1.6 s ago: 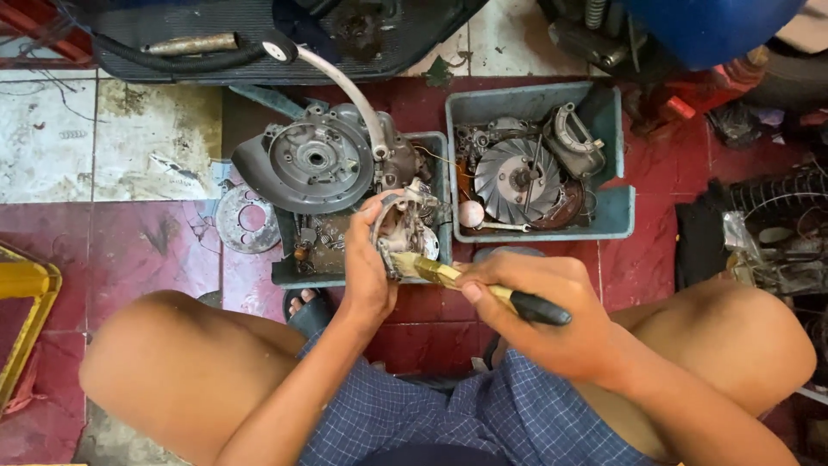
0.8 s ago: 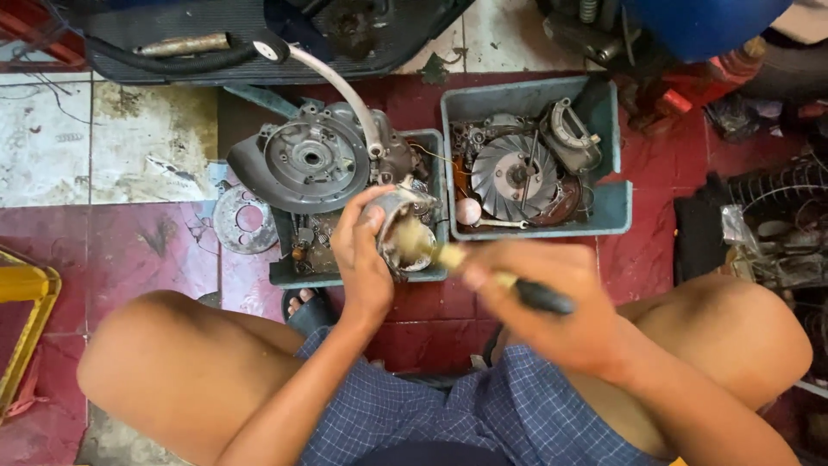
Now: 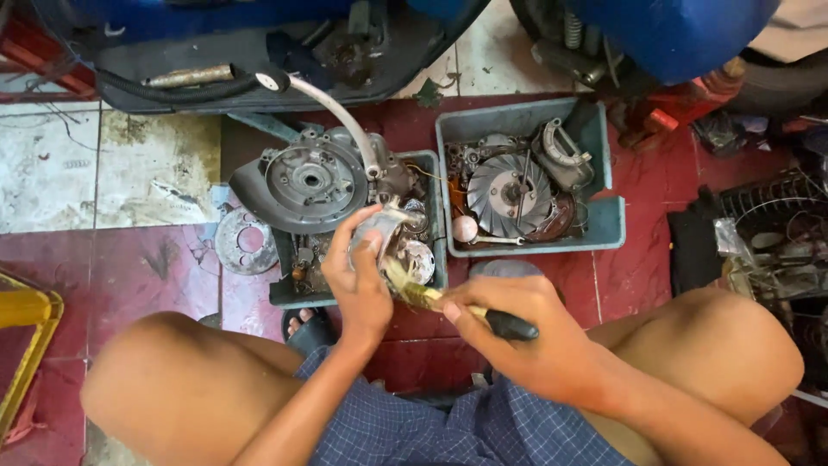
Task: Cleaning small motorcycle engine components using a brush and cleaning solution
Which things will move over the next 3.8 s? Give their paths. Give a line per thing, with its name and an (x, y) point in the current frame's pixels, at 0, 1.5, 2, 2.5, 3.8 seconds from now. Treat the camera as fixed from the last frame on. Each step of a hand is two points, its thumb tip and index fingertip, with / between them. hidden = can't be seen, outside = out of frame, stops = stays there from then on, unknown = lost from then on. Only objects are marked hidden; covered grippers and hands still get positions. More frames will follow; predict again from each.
paintbrush with black-tipped wooden handle: (459, 307) (486, 295) (485, 305) (486, 304) (475, 314)
small curved silver metal engine housing: (387, 249) (404, 252) (405, 254) (394, 250) (390, 230)
left hand: (367, 239)/(381, 212) (402, 249)/(408, 217) (409, 250)/(405, 228) (393, 246)/(399, 226) (389, 204)/(399, 205)
right hand: (448, 309)/(441, 316) (478, 295)/(465, 286) (474, 309)/(479, 314) (481, 303)/(480, 317) (464, 327)/(502, 332)

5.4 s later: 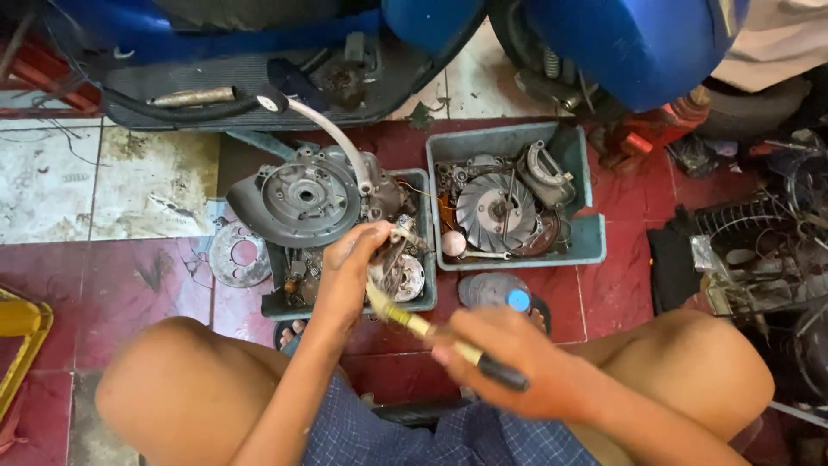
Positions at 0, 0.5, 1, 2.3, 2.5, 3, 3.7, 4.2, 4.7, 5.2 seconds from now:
paintbrush with black-tipped wooden handle: (446, 342) (455, 336) (454, 333) (450, 341) (465, 296) (466, 300) (474, 289) (477, 283) (523, 269) (508, 283)
small curved silver metal engine housing: (389, 258) (391, 255) (391, 256) (392, 257) (390, 257) (391, 260) (395, 264) (396, 265) (410, 254) (418, 254)
left hand: (383, 228)/(398, 226) (383, 226)/(399, 222) (387, 230)/(405, 234) (386, 230)/(402, 231) (384, 229)/(402, 230) (385, 227)/(403, 231) (385, 232)/(406, 234) (376, 231)/(406, 239) (436, 272)/(426, 223) (429, 278)/(417, 216)
right hand: (436, 355)/(450, 360) (447, 350)/(450, 350) (445, 346)/(448, 345) (443, 355)/(464, 351) (461, 314)/(485, 331) (462, 314)/(480, 330) (467, 305)/(467, 297) (470, 303)/(479, 306) (518, 279)/(518, 284) (511, 301)/(504, 302)

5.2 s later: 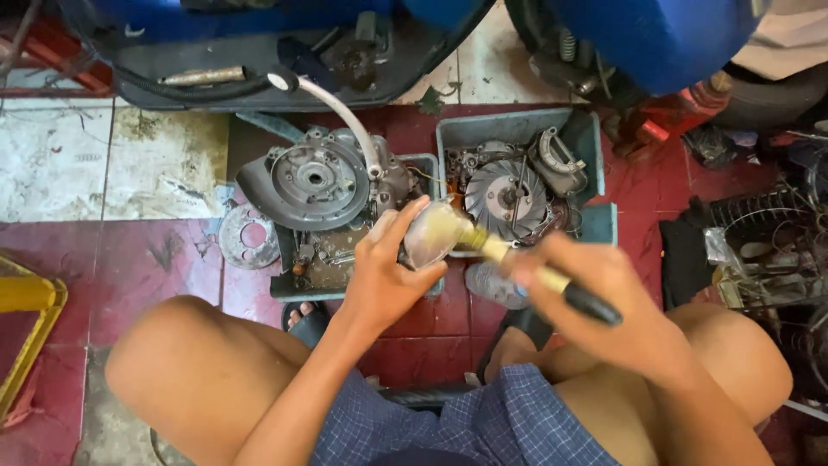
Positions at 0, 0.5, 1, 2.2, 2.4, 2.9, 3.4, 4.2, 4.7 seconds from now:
paintbrush with black-tipped wooden handle: (521, 264) (509, 273) (535, 252) (566, 235) (565, 235) (551, 232) (514, 251) (487, 327) (493, 310)
left hand: (439, 262)/(429, 198) (442, 263)/(422, 205) (441, 265)/(411, 209) (443, 270)/(394, 211) (443, 272)/(404, 211) (429, 259)/(401, 192) (423, 229)/(424, 197) (421, 226)/(432, 215) (429, 231)/(438, 233)
right hand: (524, 282)/(516, 284) (507, 293)/(507, 297) (531, 255)/(533, 268) (564, 224)/(570, 247) (560, 224)/(570, 250) (548, 218)/(557, 244) (517, 269)/(514, 267) (478, 344)/(491, 345) (482, 320)/(507, 327)

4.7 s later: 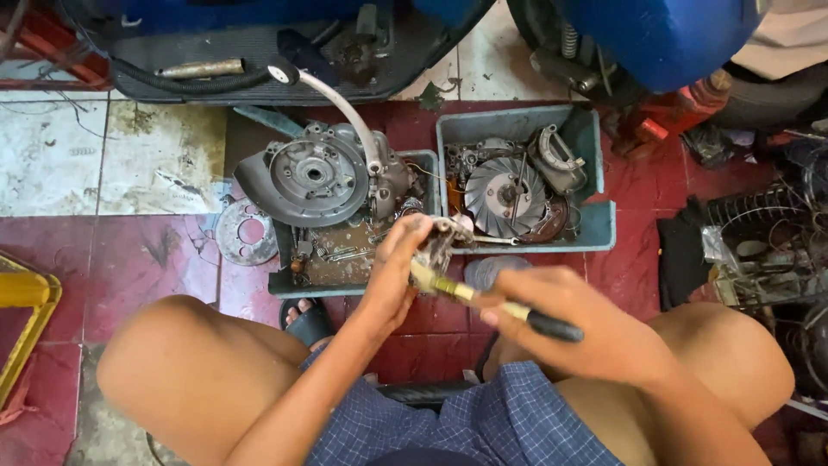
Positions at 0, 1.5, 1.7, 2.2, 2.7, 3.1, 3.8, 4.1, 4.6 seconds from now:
paintbrush with black-tipped wooden handle: (495, 304) (484, 301) (512, 258) (509, 268) (508, 275) (515, 271) (514, 314) (515, 314) (544, 277)
small curved silver metal engine housing: (431, 247) (426, 242) (423, 246) (416, 243) (410, 239) (413, 233) (431, 239) (427, 238) (424, 242)
left hand: (429, 226)/(438, 228) (415, 219)/(420, 217) (416, 221)/(423, 218) (404, 215)/(418, 218) (393, 207)/(427, 215) (400, 209)/(424, 210) (408, 210)/(451, 228) (404, 210)/(453, 235) (403, 214)/(451, 225)
right hand: (484, 314)/(509, 321) (474, 317)/(494, 322) (502, 268)/(520, 281) (499, 279)/(499, 283) (499, 289)/(515, 300) (512, 280)/(532, 287) (505, 312)/(520, 319) (502, 324)/(522, 333) (528, 286)/(542, 303)

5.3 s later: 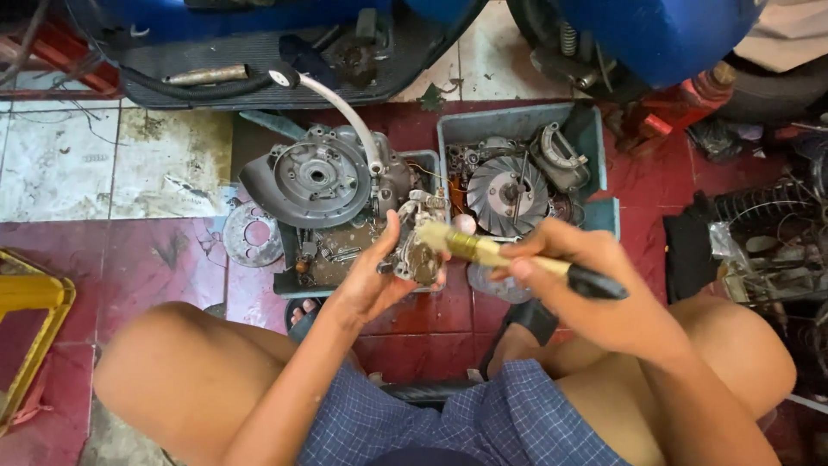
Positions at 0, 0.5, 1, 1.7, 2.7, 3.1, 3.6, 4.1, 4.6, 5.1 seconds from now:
paintbrush with black-tipped wooden handle: (521, 260) (481, 295) (479, 295) (473, 294) (458, 292) (471, 268) (451, 294) (463, 291) (449, 296) (463, 263)
small curved silver metal engine housing: (418, 239) (411, 232) (405, 225) (401, 224) (414, 238) (416, 239) (416, 235) (418, 236) (408, 234) (394, 229)
left hand: (393, 214)/(449, 241) (390, 217)/(415, 196) (385, 217)/(397, 187) (385, 216)/(397, 182) (370, 240)/(415, 195) (392, 242)/(419, 208) (382, 239)/(420, 206) (382, 242)/(420, 207) (372, 234)/(412, 210) (357, 215)/(381, 202)
right hand: (515, 268)/(502, 276) (469, 304)/(481, 307) (464, 305)/(473, 310) (463, 308)/(500, 314) (444, 299)/(458, 305) (453, 271)/(475, 289) (441, 301)/(439, 292) (447, 290)/(440, 292) (435, 296)/(446, 298) (455, 273)/(454, 288)

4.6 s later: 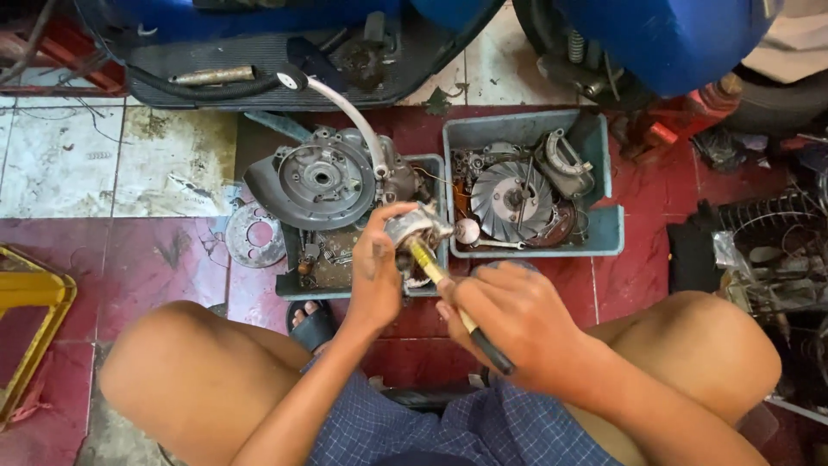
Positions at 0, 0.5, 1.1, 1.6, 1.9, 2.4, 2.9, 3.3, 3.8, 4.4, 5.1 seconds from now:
paintbrush with black-tipped wooden handle: (458, 303) (473, 270) (455, 284) (441, 319) (451, 313) (457, 320) (477, 305) (496, 286) (503, 275) (499, 268) (482, 274)
small curved silver metal engine housing: (417, 239) (401, 234) (397, 232) (405, 236) (404, 238) (403, 238) (421, 228) (420, 232) (435, 242) (428, 252) (419, 242)
left hand: (381, 240)/(420, 215) (365, 219)/(389, 207) (357, 216)/(389, 206) (365, 216)/(400, 212) (365, 213)/(404, 214) (367, 211)/(408, 212) (396, 221)/(396, 207) (409, 216)/(412, 217) (409, 211)/(435, 192) (371, 207)/(441, 217) (359, 215)/(431, 207)
right hand: (444, 303)/(455, 305) (466, 281)/(464, 296) (445, 299)/(455, 302) (428, 328)/(440, 326) (441, 329)/(457, 325) (449, 336)/(478, 336) (471, 320)/(479, 323) (491, 295)/(535, 305) (496, 287)/(507, 297) (491, 279)/(516, 296) (477, 282)/(488, 289)

